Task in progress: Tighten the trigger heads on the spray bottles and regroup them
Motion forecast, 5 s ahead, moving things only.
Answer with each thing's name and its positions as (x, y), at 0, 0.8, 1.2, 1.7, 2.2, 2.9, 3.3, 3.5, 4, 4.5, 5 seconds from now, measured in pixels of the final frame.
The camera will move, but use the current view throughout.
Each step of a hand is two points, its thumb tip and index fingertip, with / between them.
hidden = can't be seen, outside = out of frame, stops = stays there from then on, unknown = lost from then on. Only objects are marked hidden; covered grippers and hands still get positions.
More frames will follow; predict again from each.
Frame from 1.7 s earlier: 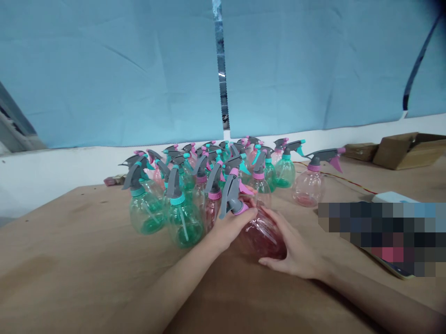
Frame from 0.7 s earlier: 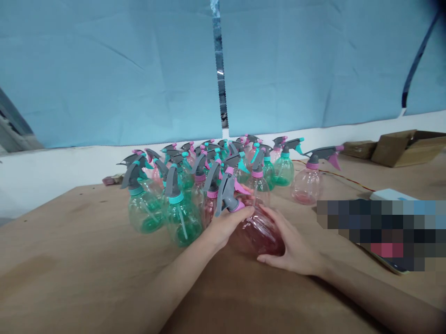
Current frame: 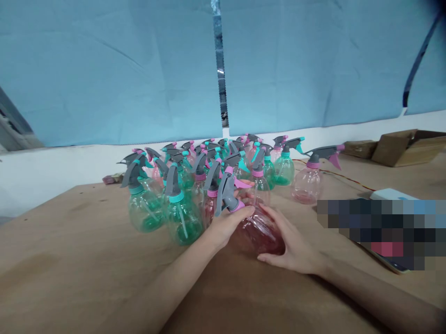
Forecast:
pink spray bottle with grey trigger head: (254, 224) (255, 224) (256, 224) (286, 189) (289, 185) (286, 182) stops
left hand: (257, 208)/(253, 187) (259, 209)/(258, 196) (259, 208)/(259, 194) (274, 239)/(259, 208) (271, 252)/(266, 225) (271, 252)/(271, 233) (255, 260)/(258, 237) (251, 260)/(258, 239) (252, 259)/(261, 242) stops
right hand: (259, 254)/(260, 206) (260, 256)/(260, 207) (261, 255)/(261, 207) (273, 213)/(295, 184) (276, 203)/(296, 181) (282, 203)/(298, 183) (259, 240)/(249, 219) (258, 246)/(246, 225) (260, 245)/(248, 225) stops

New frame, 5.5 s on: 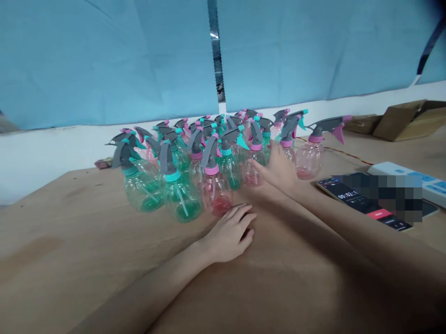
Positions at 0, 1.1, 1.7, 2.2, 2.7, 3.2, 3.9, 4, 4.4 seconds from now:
pink spray bottle with grey trigger head: (254, 161) (255, 195) (248, 198) stops
left hand: (252, 230)/(258, 217) (265, 194)/(243, 158) (256, 184)/(256, 185) (252, 182)/(256, 182) (254, 183)/(257, 184) stops
right hand: (249, 160)/(267, 140) (246, 218)/(254, 180) (244, 229)/(256, 177) (246, 228)/(254, 178) stops

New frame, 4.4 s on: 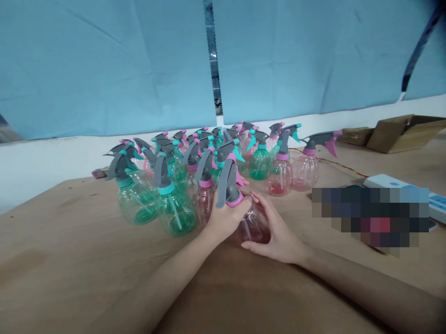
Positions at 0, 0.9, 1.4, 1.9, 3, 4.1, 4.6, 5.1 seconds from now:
pink spray bottle with grey trigger head: (246, 212) (259, 182) (257, 179) (251, 173) stops
green spray bottle with grey trigger head: (223, 161) (223, 161) (223, 161) (223, 161) (223, 161) (222, 177) (232, 188) (245, 202)
left hand: (249, 198)/(254, 200) (252, 224)/(257, 213) (254, 225)/(257, 205) (259, 233)/(258, 214) (263, 236)/(262, 219) (242, 237)/(238, 210) (243, 235)/(234, 200) (247, 232)/(235, 199)
right hand: (243, 245)/(250, 193) (260, 201)/(271, 181) (260, 203)/(268, 184) (257, 210)/(255, 195) (252, 214)/(243, 209) (237, 162)/(240, 157) (250, 165)/(248, 160) (257, 179)/(254, 169)

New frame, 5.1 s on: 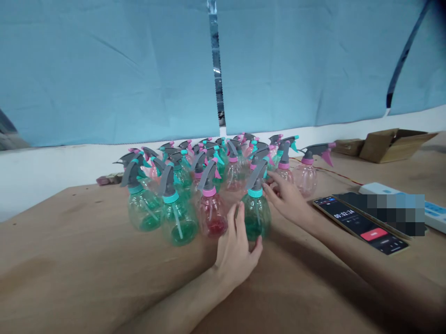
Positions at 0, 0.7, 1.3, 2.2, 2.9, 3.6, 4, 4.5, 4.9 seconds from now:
green spray bottle with grey trigger head: (255, 206) (259, 211) (252, 215) stops
left hand: (255, 237)/(243, 204) (267, 201)/(253, 184) (259, 200)/(260, 197) (258, 201)/(258, 202) stops
right hand: (263, 186)/(260, 177) (256, 240)/(256, 199) (258, 251)/(256, 199) stops

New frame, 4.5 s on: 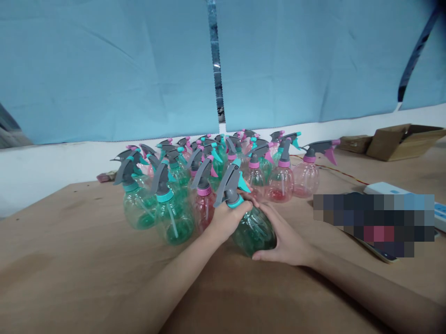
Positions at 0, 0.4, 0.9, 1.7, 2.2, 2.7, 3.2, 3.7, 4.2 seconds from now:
green spray bottle with grey trigger head: (247, 218) (248, 218) (250, 207) (242, 193) (235, 189) (230, 183) stops
left hand: (253, 204)/(256, 204) (252, 201)/(255, 202) (261, 210)/(232, 177) (252, 221)/(258, 209) (249, 220)/(252, 206) (249, 220)/(247, 198) (248, 223)/(246, 198) (248, 253)/(245, 228) (249, 256)/(254, 244)
right hand: (252, 255)/(251, 202) (252, 253)/(251, 201) (252, 237)/(254, 197) (262, 220)/(255, 199) (259, 226)/(248, 202) (258, 229)/(245, 208) (254, 232)/(244, 217) stops

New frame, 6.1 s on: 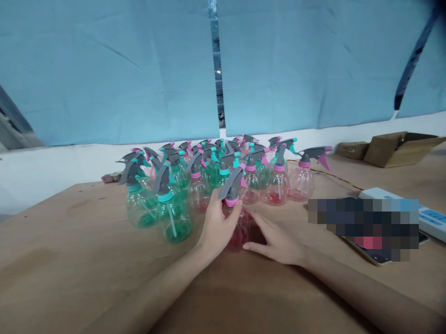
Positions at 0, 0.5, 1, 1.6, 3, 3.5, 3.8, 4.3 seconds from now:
pink spray bottle with grey trigger head: (235, 215) (237, 218) (236, 220) (236, 221) stops
left hand: (239, 201)/(234, 187) (231, 192)/(226, 191) (233, 196)/(231, 189) (233, 194)/(228, 196) (233, 200)/(231, 196) (232, 201)/(230, 187) (233, 201)/(231, 191) (235, 203)/(234, 197)
right hand: (246, 244)/(243, 208) (248, 252)/(247, 205) (247, 258)/(245, 210) (248, 261)/(244, 210) (247, 264)/(244, 210) stops

